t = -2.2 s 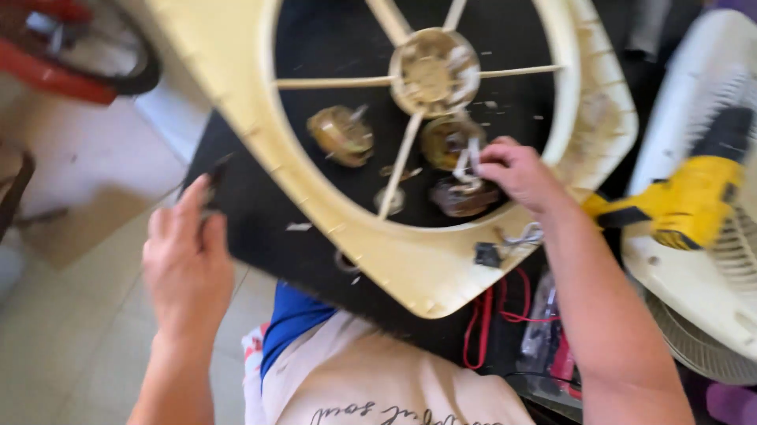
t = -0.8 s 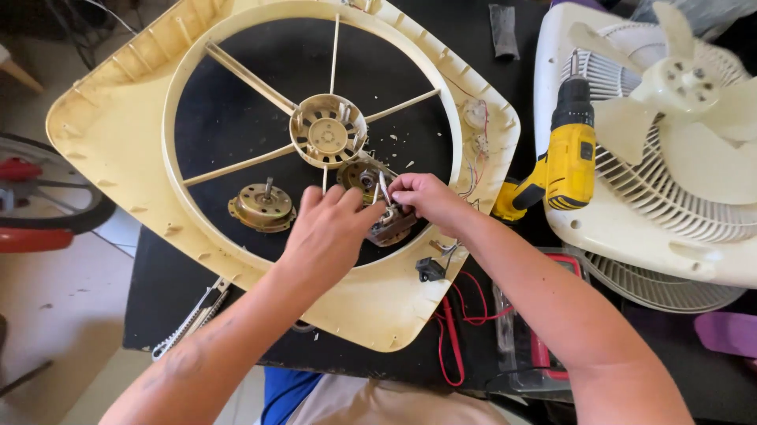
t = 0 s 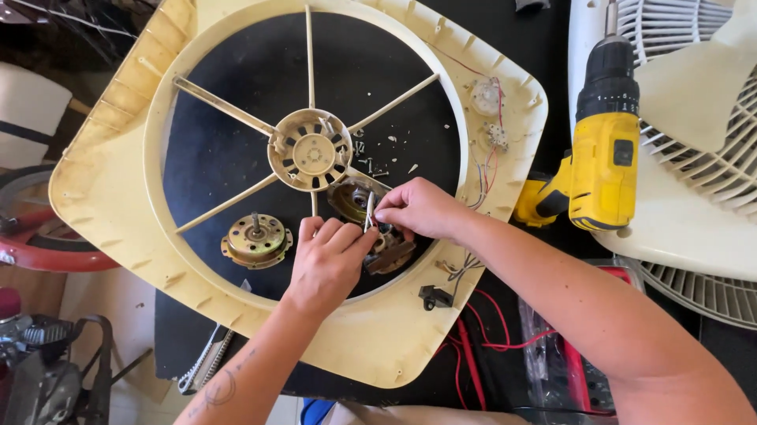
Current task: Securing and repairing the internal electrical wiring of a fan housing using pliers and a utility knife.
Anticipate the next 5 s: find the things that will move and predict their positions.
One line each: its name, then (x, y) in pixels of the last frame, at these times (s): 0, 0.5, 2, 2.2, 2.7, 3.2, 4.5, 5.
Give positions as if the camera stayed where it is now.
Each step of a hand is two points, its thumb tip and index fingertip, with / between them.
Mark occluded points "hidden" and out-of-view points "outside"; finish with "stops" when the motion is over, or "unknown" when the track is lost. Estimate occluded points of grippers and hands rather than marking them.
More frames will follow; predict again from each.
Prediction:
left hand: (366, 244)/(374, 237) (367, 241)/(376, 233) (370, 235)/(372, 232) (373, 235)/(370, 231) (362, 229)/(369, 230) (370, 235)/(370, 227) (364, 221)/(368, 221) (364, 218)/(368, 219)
right hand: (381, 218)/(375, 220) (380, 217)/(374, 224) (387, 222)/(387, 222) (390, 221)/(388, 221) (380, 221)/(381, 221) (384, 222)/(383, 222) (383, 219)/(377, 218) (379, 234)/(367, 226)

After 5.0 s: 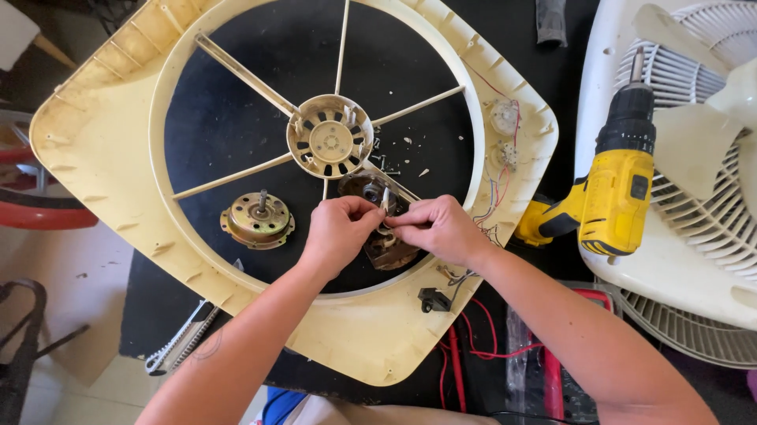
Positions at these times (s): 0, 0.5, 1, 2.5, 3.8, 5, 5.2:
silver and black utility knife: (189, 331) (189, 331) (189, 331) (189, 331) (189, 331) (273, 254) (303, 199)
left hand: (377, 215)/(381, 217) (375, 217)/(380, 220) (381, 220)/(385, 219) (375, 221)/(385, 223) (204, 285)/(209, 279) (255, 278)/(294, 254) (323, 222)/(324, 218)
right hand: (394, 233)/(384, 223) (395, 222)/(387, 220) (392, 226)/(392, 223) (398, 214)/(394, 216) (404, 208)/(399, 215) stops

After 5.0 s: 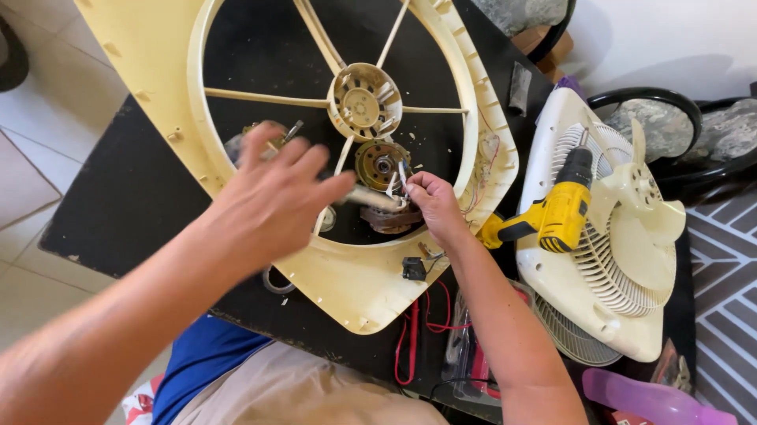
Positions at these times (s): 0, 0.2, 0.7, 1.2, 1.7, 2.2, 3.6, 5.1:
silver and black utility knife: (317, 178) (346, 143) (353, 139) (353, 137) (356, 118) (356, 114) hidden hidden
left hand: (305, 191)/(348, 182) (366, 166)/(365, 165) (372, 166)/(371, 159) (373, 164)/(372, 156) (380, 151)/(376, 156) (381, 146)/(369, 156) (371, 167)/(357, 185) (373, 189)/(373, 182)

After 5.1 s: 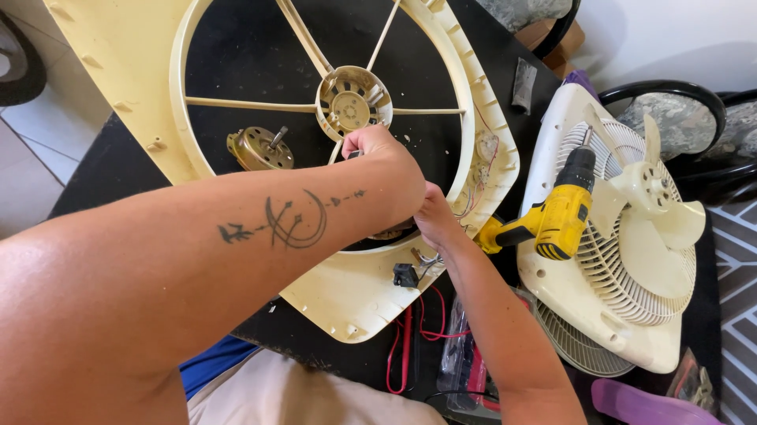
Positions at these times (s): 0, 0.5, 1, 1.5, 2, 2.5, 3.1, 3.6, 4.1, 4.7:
silver and black utility knife: hidden hidden (103, 261) (193, 229) (175, 236) (159, 253) stops
left hand: (357, 198)/(357, 191) (341, 190)/(338, 190) (113, 280)/(83, 269) (190, 234)/(177, 225) (176, 233)/(156, 218) (380, 194)/(380, 197) stops
right hand: (386, 185)/(386, 193) (395, 189)/(393, 196) (395, 194)/(393, 199) (398, 193)/(392, 195) (397, 195)/(394, 198) (393, 191)/(392, 191) (393, 192)/(391, 191) stops

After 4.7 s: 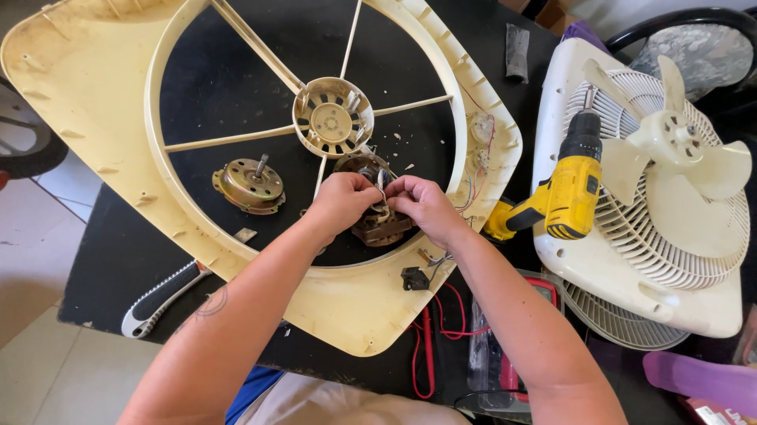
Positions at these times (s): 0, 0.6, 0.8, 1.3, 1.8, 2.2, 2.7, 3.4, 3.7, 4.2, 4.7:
brown motor stator with white wires: (381, 224) (384, 228) (382, 228) (373, 223) (353, 216) (348, 220) (354, 222) (352, 223) (355, 222) (352, 219) (345, 221)
left hand: (375, 196)/(379, 200) (384, 235)/(373, 215) (364, 227)/(364, 212) (359, 199)/(359, 192) (339, 189)/(345, 184) (337, 189)/(344, 186) (345, 191)/(349, 189) (343, 190)/(347, 188) (345, 190)/(349, 188) (349, 184)/(352, 183) (352, 187)/(349, 189)
right hand: (383, 201)/(380, 194) (399, 239)/(403, 224) (390, 239)/(397, 228) (376, 265)/(371, 255) (382, 195)/(386, 193) (358, 178)/(361, 182) (364, 183)/(367, 187) (359, 190)/(366, 193) (361, 183)/(369, 191) (368, 189)/(378, 199) (364, 188)/(376, 196)

